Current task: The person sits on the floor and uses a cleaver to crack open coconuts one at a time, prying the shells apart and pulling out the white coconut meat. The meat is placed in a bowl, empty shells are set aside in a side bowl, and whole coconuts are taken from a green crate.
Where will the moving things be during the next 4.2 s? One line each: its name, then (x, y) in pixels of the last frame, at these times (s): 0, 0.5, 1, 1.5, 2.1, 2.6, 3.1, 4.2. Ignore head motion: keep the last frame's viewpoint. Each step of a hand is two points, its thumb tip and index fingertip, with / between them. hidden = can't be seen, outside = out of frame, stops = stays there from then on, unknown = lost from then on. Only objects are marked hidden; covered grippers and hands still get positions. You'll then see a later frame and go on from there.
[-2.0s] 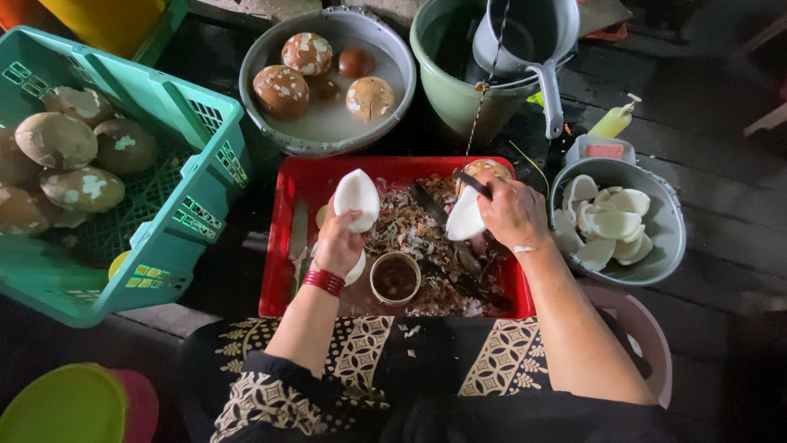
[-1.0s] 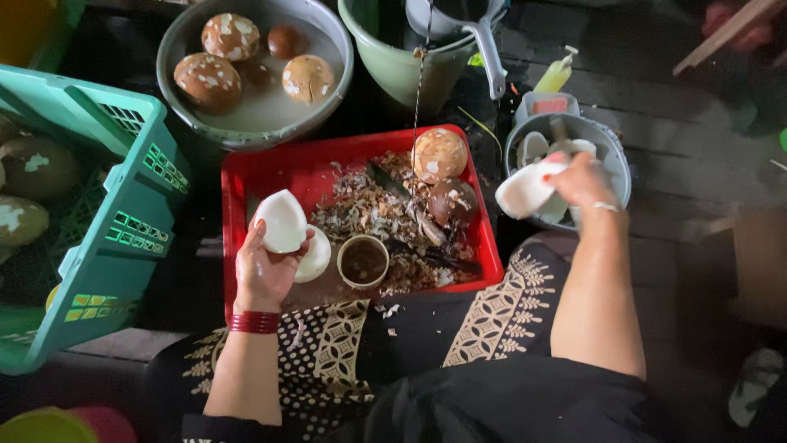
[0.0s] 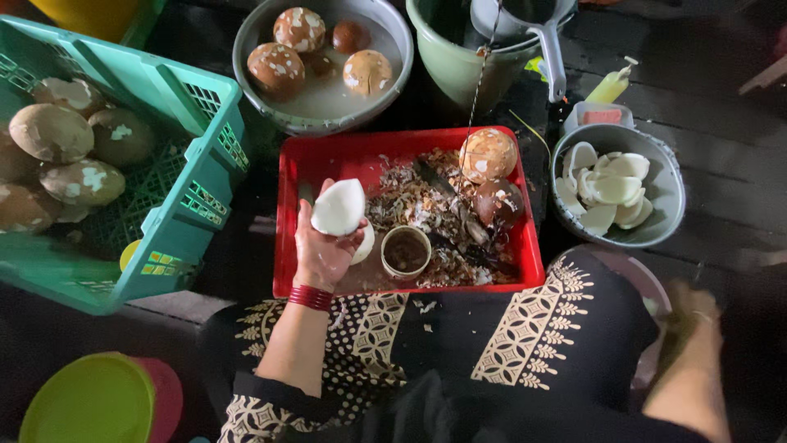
cupped white coconut meat piece: (338, 207) (405, 186) (414, 189) (402, 181) (404, 173) (418, 159) (412, 163) (393, 189)
long dark cleaver with thick handle: (473, 261) (507, 214) (509, 216) (504, 207) (491, 221) (497, 206) (486, 204) (477, 257)
left hand: (300, 197)/(332, 178) (376, 170)/(397, 155) (379, 175)/(403, 157) (379, 171)/(401, 156) (386, 159)/(406, 142) (386, 141)/(413, 127) (380, 147)/(415, 138) (377, 178)/(383, 171)
right hand: (650, 301)/(663, 276) (447, 187)/(454, 186) (443, 186)/(444, 186) (438, 192)/(439, 194) (450, 217)/(450, 219) (450, 192)/(448, 198) (428, 199)/(430, 198) (450, 168)/(447, 156)

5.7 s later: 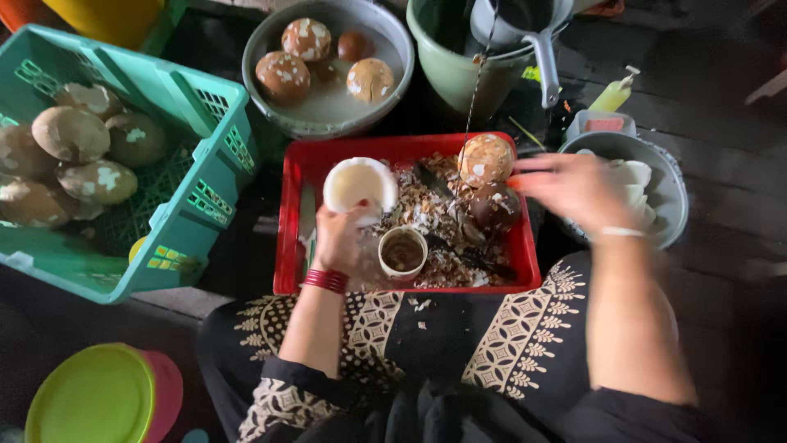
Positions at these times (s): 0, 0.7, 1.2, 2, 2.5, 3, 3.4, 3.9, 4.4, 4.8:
large white coconut meat piece: (359, 188) (386, 200) (378, 197) (403, 187) (413, 186) (404, 186) (403, 174) (416, 167) (402, 175) (403, 186)
long dark cleaver with thick handle: (480, 262) (480, 262) (480, 262) (494, 243) (500, 238) (498, 238) (491, 228) (500, 213) (485, 222) (489, 214)
left hand: (366, 208)/(366, 196) (378, 218)/(373, 190) (348, 189)/(382, 181) (387, 187)/(396, 169) (380, 182)/(396, 164) (385, 180)/(398, 167) (380, 163)/(401, 148) (387, 158)/(401, 144) (372, 161)/(405, 152) (374, 168)/(406, 160)
right hand: (530, 192)/(530, 176) (478, 207)/(469, 188) (451, 215)/(462, 220) (434, 216)/(426, 206) (431, 200)/(435, 199) (444, 204)/(436, 192) (431, 213)/(437, 218) (442, 189)/(439, 188) (421, 201)/(426, 204) (411, 199)/(426, 203)

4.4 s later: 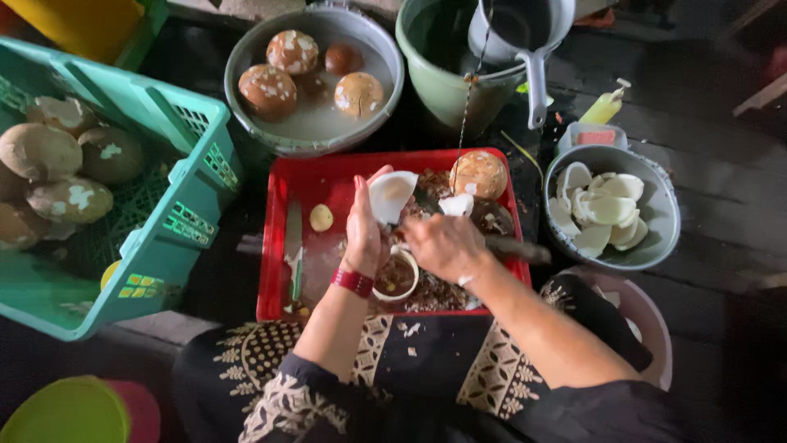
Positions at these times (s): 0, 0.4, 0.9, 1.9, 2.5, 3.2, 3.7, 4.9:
large white coconut meat piece: (391, 196) (392, 206) (399, 191) (333, 124) (328, 129) (610, 249) hidden hidden
white coconut meat wedge: (456, 204) (456, 204) (456, 204) (456, 204) (460, 204) (465, 203) (402, 188) (384, 212)
long dark cleaver with thick handle: (477, 242) (481, 234) (481, 249) (461, 267) (458, 275) stops
left hand: (360, 179)/(395, 169) (363, 185)/(396, 176) (369, 178)/(396, 168) (321, 135)/(314, 114) (302, 115)/(303, 113) (482, 223)/(461, 196) (381, 184)/(387, 168) (335, 206)/(368, 198)
right hand: (411, 219)/(417, 222) (402, 217)/(417, 221) (423, 220)/(428, 222) (413, 246)/(425, 238) (445, 212)/(440, 202) (632, 261)/(632, 251) (506, 225)/(496, 219) (411, 220)/(423, 216)

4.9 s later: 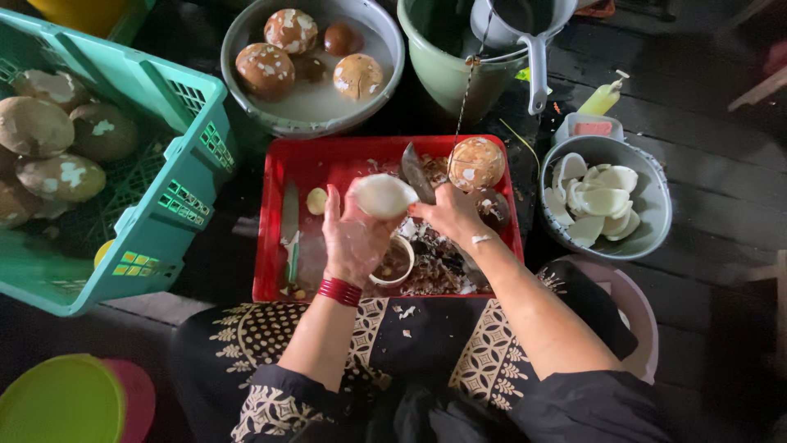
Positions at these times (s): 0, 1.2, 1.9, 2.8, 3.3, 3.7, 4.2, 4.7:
white coconut meat wedge: (382, 196) (396, 189) (401, 186) (391, 172) (407, 177) (395, 179) (387, 184) (363, 168)
long dark cleaver with thick handle: (465, 256) (495, 223) (501, 225) (483, 216) (486, 220) (478, 232) (483, 215) (490, 225)
left hand: (333, 189)/(366, 181) (375, 182)/(392, 163) (375, 172)/(399, 160) (368, 149)/(401, 144) (376, 158)/(410, 153) (371, 161)/(401, 157) (365, 163)/(393, 159) (324, 147)/(374, 141)
right hand: (408, 205)/(420, 202) (426, 195)/(432, 200) (439, 198)/(443, 192) (427, 206)/(431, 212) (421, 196)/(425, 193) (425, 213)/(428, 210) (420, 201)/(428, 206) (408, 211)/(442, 233)

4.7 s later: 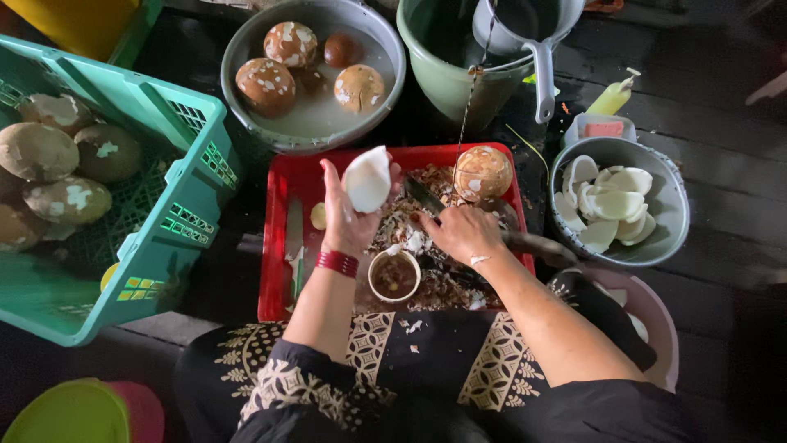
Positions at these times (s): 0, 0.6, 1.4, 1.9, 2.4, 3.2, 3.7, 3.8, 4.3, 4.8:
white coconut meat wedge: (366, 180) (372, 160) (327, 121) (521, 186) hidden hidden hidden hidden hidden hidden
long dark cleaver with thick handle: (498, 237) hidden hidden (454, 259) (454, 259) (454, 259) (454, 259) (454, 259) (436, 248) (442, 268)
tan whole coconut with white patches: (482, 174) (482, 174) (482, 174) (482, 174) (482, 174) (492, 172) (382, 254) (388, 254) stops
left hand: (326, 160)/(377, 152) (357, 158)/(327, 146) (308, 114)/(304, 111) (314, 153)/(291, 121) (311, 225)/(290, 197) (348, 234)/(327, 211) (406, 286)/(354, 218) (408, 283)/(367, 221) (399, 290)/(352, 224) (405, 290)/(358, 221)
right hand: (414, 222)/(449, 243) (375, 150)/(370, 140) (335, 98)/(334, 78) (513, 183)/(512, 167) (579, 232)/(578, 214) (493, 175)/(515, 135) (461, 206)/(456, 202) (456, 212)/(452, 201) (448, 206)/(443, 190) (454, 255)/(455, 213)

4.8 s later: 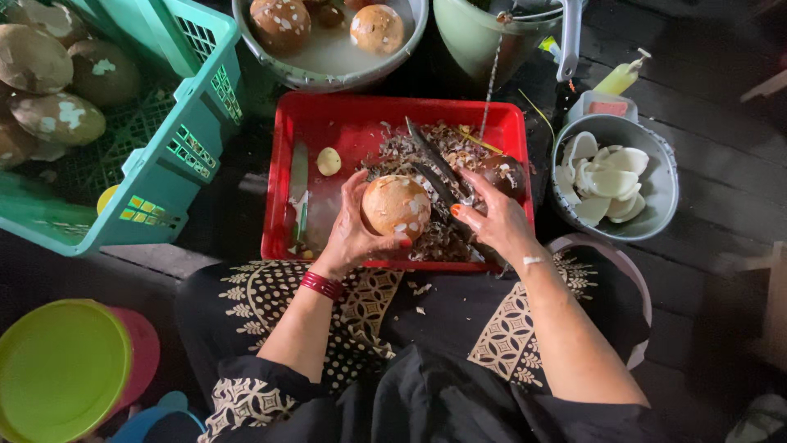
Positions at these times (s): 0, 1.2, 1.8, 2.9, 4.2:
long dark cleaver with thick handle: (457, 210) (423, 223) (443, 215) (463, 250) (439, 219)
left hand: (407, 242)/(365, 171) (411, 249)/(383, 180) (409, 246)/(377, 179) (413, 245)/(378, 178) (407, 245)/(387, 178)
right hand: (456, 215)/(461, 173) (405, 239)/(422, 175) (414, 216)/(432, 167) (424, 187)/(423, 177) (409, 224)/(432, 182)

